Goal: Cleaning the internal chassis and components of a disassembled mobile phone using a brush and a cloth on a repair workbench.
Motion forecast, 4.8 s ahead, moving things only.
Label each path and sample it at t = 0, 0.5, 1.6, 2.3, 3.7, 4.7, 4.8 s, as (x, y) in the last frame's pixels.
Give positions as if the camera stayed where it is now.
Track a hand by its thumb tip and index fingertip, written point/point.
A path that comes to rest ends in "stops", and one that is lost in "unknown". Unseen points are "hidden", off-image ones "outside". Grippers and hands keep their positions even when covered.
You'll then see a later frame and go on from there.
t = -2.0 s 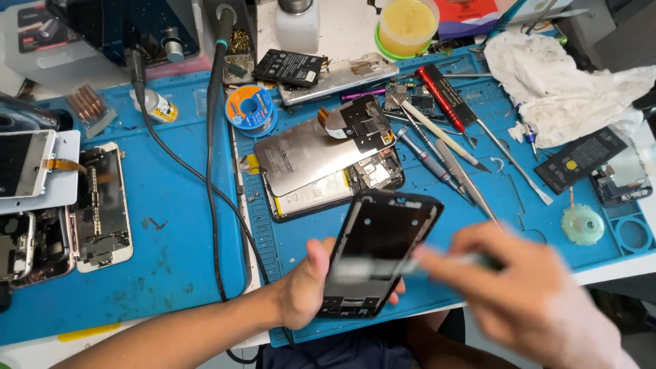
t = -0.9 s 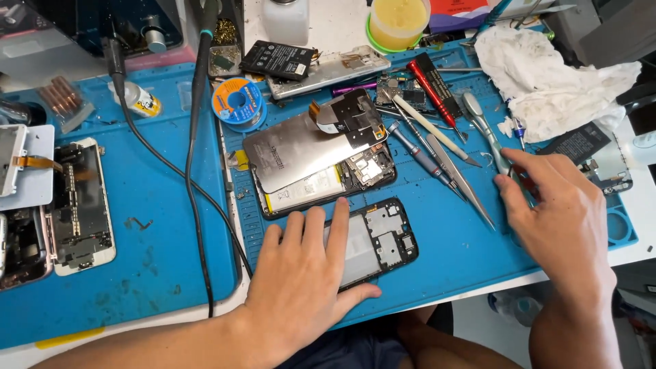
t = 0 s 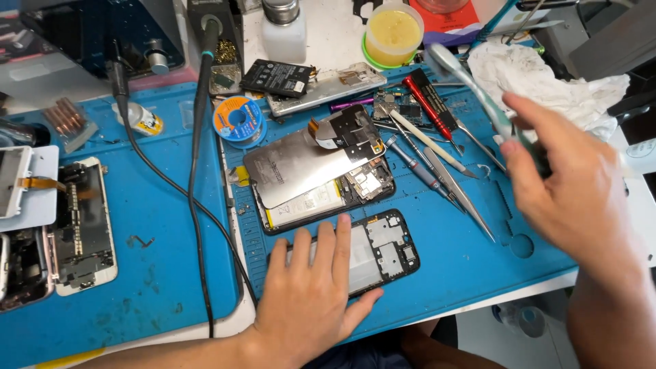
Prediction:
green and white toothbrush: (492, 111) (363, 25) hidden hidden (303, 33) (386, 65) (410, 103)
right hand: (507, 144)/(507, 96) (374, 48)/(368, 43) unknown

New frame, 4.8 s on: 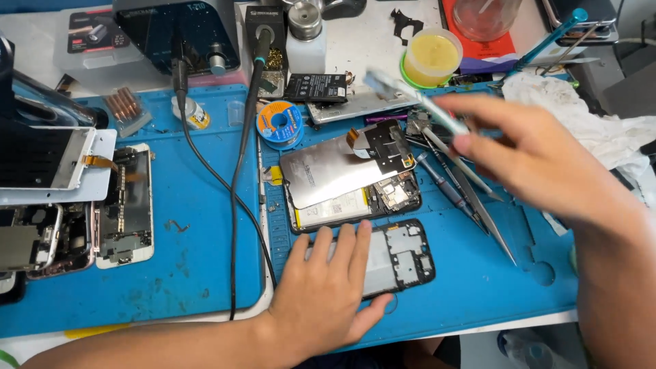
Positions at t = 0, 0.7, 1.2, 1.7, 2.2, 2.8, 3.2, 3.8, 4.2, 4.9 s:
green and white toothbrush: (449, 122) (482, 258) (452, 265) (453, 262) (461, 254) (460, 234) (459, 228) (442, 227) (456, 229) (446, 234)
left hand: (393, 300)/(368, 223) (379, 302)/(360, 226) stops
right hand: (458, 137)/(428, 102) (504, 277)/(473, 246) (479, 287)/(441, 257) (485, 278)/(444, 258) (491, 271)/(453, 250) (505, 239)/(453, 232) (500, 231)/(450, 227) (514, 228)/(442, 217) (484, 228)/(447, 224) (481, 228)/(444, 225)

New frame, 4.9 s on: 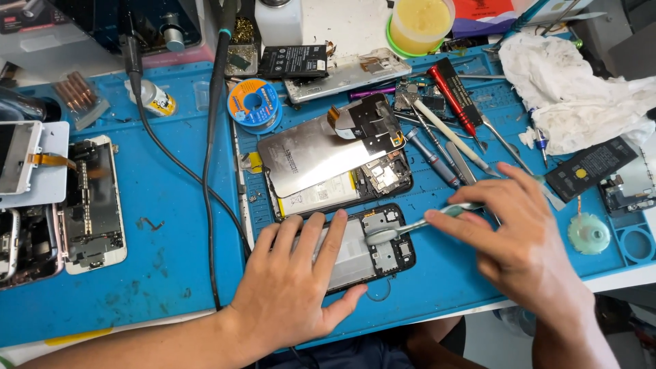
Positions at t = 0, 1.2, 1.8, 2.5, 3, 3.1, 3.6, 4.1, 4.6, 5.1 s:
green and white toothbrush: (437, 216) (454, 211) (447, 216) (438, 222) (434, 225) (445, 222) (449, 220) (449, 219) (435, 224) (435, 226)
right hand: (473, 208)/(434, 207) (490, 205)/(449, 203) (481, 210)/(444, 208) (473, 220)/(432, 215) (469, 220)/(430, 218) (478, 218)/(439, 216) (483, 215)/(442, 213) (485, 216)/(442, 213) (471, 220)/(427, 216) (471, 226)/(428, 221)

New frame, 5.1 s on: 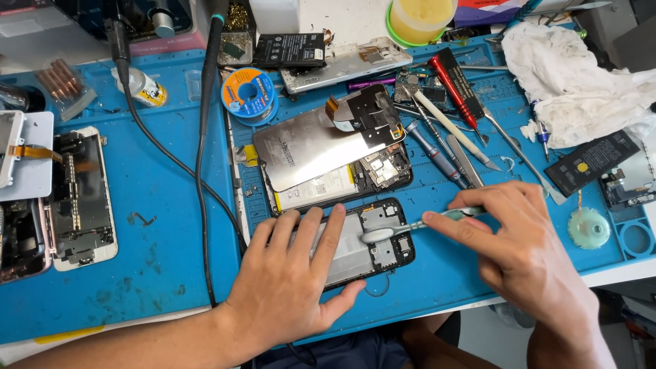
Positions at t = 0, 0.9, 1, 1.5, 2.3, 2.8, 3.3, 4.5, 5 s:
right hand: (472, 220)/(427, 215) (488, 227)/(432, 215) (501, 228)/(439, 215) (504, 232)/(441, 215) (490, 229)/(433, 216) (491, 230)/(436, 216) (492, 231)/(438, 216) (473, 223)/(430, 216) (471, 226)/(430, 216)

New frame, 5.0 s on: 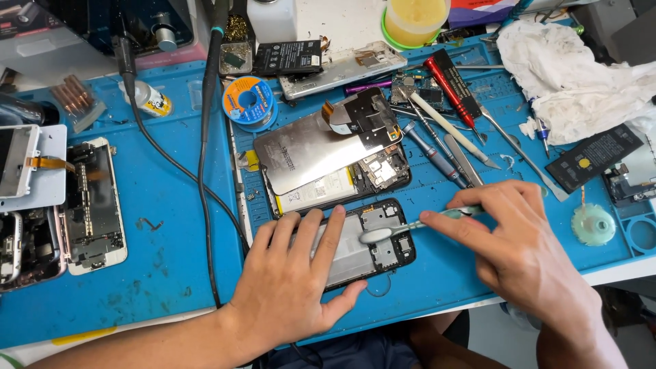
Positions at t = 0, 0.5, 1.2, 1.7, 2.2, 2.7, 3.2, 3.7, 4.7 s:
green and white toothbrush: (433, 220) (433, 221) (439, 226) (448, 216) (441, 207) (447, 200) (466, 202) (497, 224) (526, 168)
right hand: (468, 224)/(427, 215) (469, 222)/(427, 214) (480, 223)/(429, 219) (495, 215)/(440, 211) (474, 204)/(434, 203) (481, 206)/(439, 202) (493, 220)/(452, 205) (538, 250)/(503, 220) unknown

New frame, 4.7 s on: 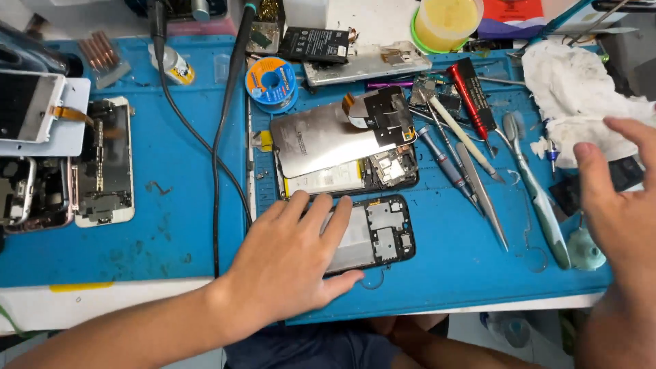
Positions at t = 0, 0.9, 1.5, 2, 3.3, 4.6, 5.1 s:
crumpled white cloth: (586, 100) (506, 160) (442, 213) (428, 226) (443, 227) (447, 228) (454, 233)

